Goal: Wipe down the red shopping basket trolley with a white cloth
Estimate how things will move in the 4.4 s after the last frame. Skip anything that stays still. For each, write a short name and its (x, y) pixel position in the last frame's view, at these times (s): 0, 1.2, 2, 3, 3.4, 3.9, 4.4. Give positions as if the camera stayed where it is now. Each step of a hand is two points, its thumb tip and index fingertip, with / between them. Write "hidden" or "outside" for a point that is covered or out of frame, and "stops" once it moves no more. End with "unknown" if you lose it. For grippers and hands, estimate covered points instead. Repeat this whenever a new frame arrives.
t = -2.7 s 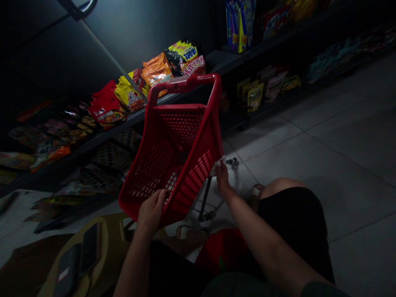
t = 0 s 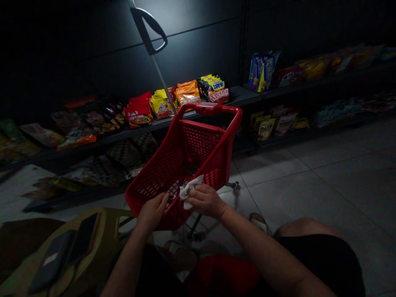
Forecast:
red shopping basket trolley: (184, 167) (186, 163) (179, 170) (197, 165) (193, 170) (188, 167) (188, 167)
white cloth: (189, 191) (161, 239) (212, 154) (170, 206) (224, 165) (181, 192) (174, 198)
left hand: (169, 196)/(173, 198) (161, 193)/(170, 194) (159, 194)/(167, 196) (164, 190)/(167, 195) (158, 188)/(163, 186) (154, 189)/(160, 189) (161, 189)/(165, 191)
right hand: (189, 205)/(185, 203) (163, 258)/(162, 250) (210, 161)/(206, 159) (178, 212)/(168, 203) (226, 174)/(218, 164) (191, 194)/(183, 186) (176, 200)/(175, 200)

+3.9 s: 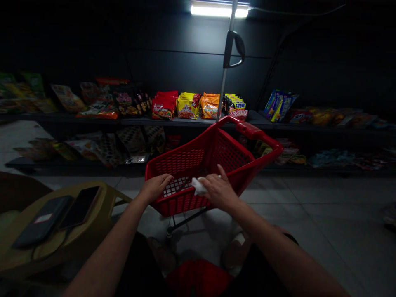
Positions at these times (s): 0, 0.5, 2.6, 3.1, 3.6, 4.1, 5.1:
white cloth: (199, 186) (190, 189) (198, 200) (229, 188) (200, 204) (213, 192) (243, 161)
left hand: (171, 177)/(173, 179) (176, 179)/(177, 183) (175, 180)/(175, 183) (174, 179)/(175, 182) (173, 178)/(174, 181) (172, 177)/(173, 181) (185, 172)/(187, 172)
right hand: (206, 190)/(201, 180) (191, 191)/(191, 191) (197, 205)/(198, 198) (226, 191)/(229, 186) (205, 202)/(206, 198) unknown

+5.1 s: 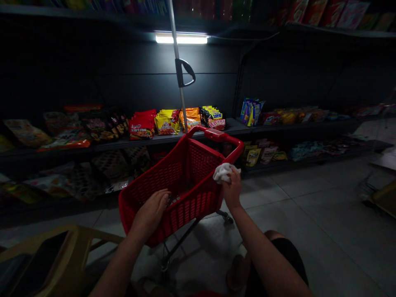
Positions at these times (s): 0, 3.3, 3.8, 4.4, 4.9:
red shopping basket trolley: (179, 186) (169, 199) (173, 195) (172, 191) (175, 194)
white cloth: (224, 172) hidden (184, 208) (187, 203) (225, 197)
left hand: (166, 196)/(170, 194) (145, 214)/(146, 224) (148, 208)/(146, 222) (147, 205)/(145, 216) (145, 203)/(145, 215)

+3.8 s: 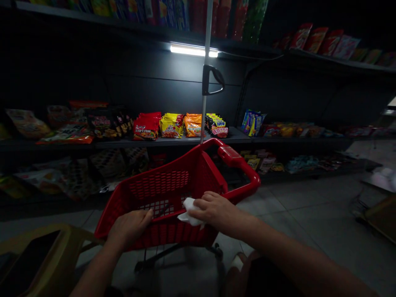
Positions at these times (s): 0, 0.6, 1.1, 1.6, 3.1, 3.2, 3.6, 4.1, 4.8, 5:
red shopping basket trolley: (176, 198) (175, 195) (179, 198) (178, 195) (178, 199) (178, 198) (174, 195) (176, 194) (175, 190) (172, 192)
white cloth: (191, 212) (194, 208) (233, 204) (198, 215) (238, 196) (229, 194) (194, 211) (245, 181) (218, 202) (214, 212)
left hand: (152, 211)/(148, 224) (150, 207)/(146, 218) (149, 205)/(147, 217) (179, 198)/(179, 213) unknown
right hand: (201, 220)/(191, 215) (204, 207)/(197, 201) (247, 199)/(234, 193) (198, 224)/(191, 213) (246, 199)/(235, 190) (228, 203)/(218, 195) (193, 213)/(188, 210) (237, 203)/(232, 192) (219, 209)/(217, 197) (220, 208)/(226, 197)

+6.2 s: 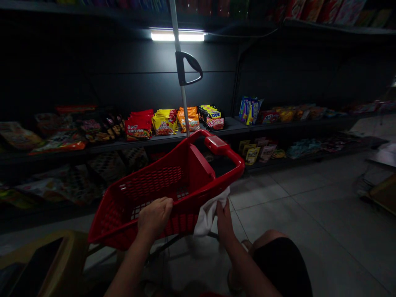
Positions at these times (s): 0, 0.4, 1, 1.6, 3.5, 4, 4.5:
red shopping basket trolley: (166, 190) (170, 192) (196, 185) (205, 190) (156, 191) (153, 191) (170, 199)
white cloth: (209, 211) (198, 242) (238, 212) (238, 193) hidden hidden (155, 240)
left hand: (169, 200)/(171, 205) (159, 205)/(164, 209) (173, 197)/(181, 202) (167, 193)/(173, 207) (140, 243)/(154, 244) (106, 264)/(137, 260) (97, 252)/(121, 258)
right hand: (219, 202)/(219, 194) (208, 228)/(211, 216) (233, 223)/(231, 211) (237, 221)/(227, 204) unknown

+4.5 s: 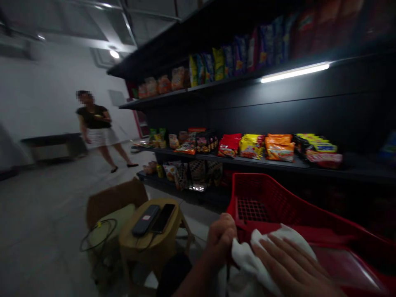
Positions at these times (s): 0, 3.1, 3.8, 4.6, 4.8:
red shopping basket trolley: (288, 227) hidden (277, 226) (297, 241) (294, 235)
white cloth: (266, 256) (271, 240) (317, 248) (318, 258) (277, 257)
right hand: (273, 284)/(257, 253) (274, 241)/(260, 231) (340, 255)/(326, 246) (332, 281)/(318, 259) (294, 286)/(287, 252)

